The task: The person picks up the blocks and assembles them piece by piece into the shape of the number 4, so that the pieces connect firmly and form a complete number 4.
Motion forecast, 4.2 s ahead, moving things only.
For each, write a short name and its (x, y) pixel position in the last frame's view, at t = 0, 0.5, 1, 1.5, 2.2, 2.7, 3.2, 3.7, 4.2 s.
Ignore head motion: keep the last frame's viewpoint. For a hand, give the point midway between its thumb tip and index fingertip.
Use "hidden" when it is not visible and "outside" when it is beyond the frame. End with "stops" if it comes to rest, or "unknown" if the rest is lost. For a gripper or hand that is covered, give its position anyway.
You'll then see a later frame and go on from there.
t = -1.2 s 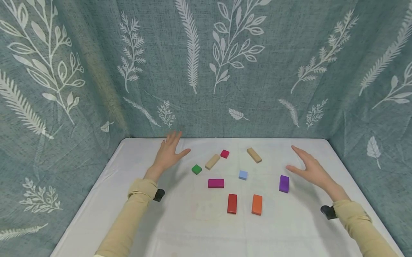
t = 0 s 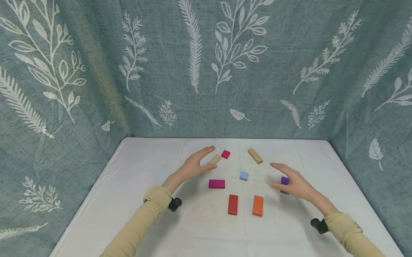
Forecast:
red rectangular block: (233, 205) (233, 205) (233, 205) (233, 205) (233, 205) (233, 205) (234, 205) (236, 204) (241, 198)
left hand: (207, 156) (218, 171) (225, 185) (226, 195) (225, 201) (224, 202) (225, 202) (228, 201) (233, 195)
right hand: (260, 173) (254, 182) (251, 189) (249, 197) (247, 203) (247, 205) (247, 205) (248, 204) (252, 199)

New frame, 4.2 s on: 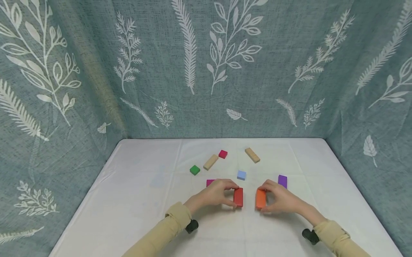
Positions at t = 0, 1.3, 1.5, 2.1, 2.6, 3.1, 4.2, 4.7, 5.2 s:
orange rectangular block: (261, 199) (262, 197) (261, 198) (259, 198) (259, 198) (258, 198) (248, 203) (243, 208) (242, 209)
right hand: (249, 199) (250, 197) (250, 198) (249, 198) (248, 198) (246, 198) (237, 203) (233, 206) (231, 208)

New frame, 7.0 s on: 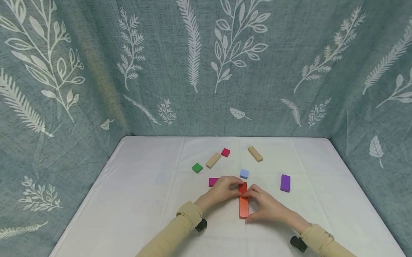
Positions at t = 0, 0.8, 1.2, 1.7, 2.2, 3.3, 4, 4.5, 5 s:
right hand: (234, 206) (241, 176) (241, 167) (239, 167) (238, 172) (237, 172) (237, 165) (235, 169) (235, 174)

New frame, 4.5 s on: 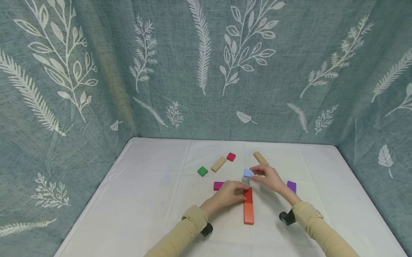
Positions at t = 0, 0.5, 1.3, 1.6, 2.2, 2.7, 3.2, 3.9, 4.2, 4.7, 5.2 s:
light blue square block: (248, 173) (247, 179) (248, 181) stops
right hand: (241, 172) (241, 177) (241, 179) (241, 179) (241, 180) (241, 181) (243, 176) (268, 160) (282, 158) (290, 165) (285, 179)

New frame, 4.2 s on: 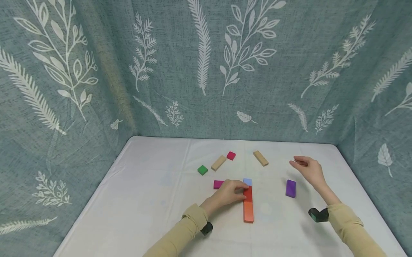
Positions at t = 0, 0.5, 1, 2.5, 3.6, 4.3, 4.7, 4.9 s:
purple rectangular block: (290, 188) (290, 188) (290, 188) (289, 188) (287, 169) (274, 160) (268, 166) (265, 171)
right hand: (282, 158) (290, 165) (285, 178) (277, 182) (275, 165) (262, 158) (255, 164) (253, 169)

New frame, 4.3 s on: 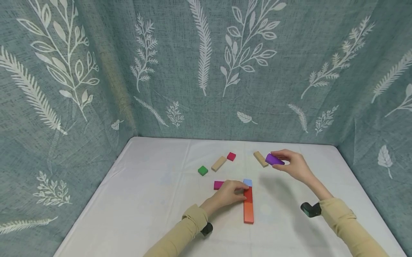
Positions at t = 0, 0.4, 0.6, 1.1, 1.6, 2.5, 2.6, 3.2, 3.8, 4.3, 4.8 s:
purple rectangular block: (274, 161) (269, 167) (266, 172) (262, 180) (260, 184) stops
right hand: (262, 158) (256, 165) (253, 169) (248, 178) (247, 181) (246, 182) (246, 182) (246, 181) (250, 170) (258, 156) (260, 152)

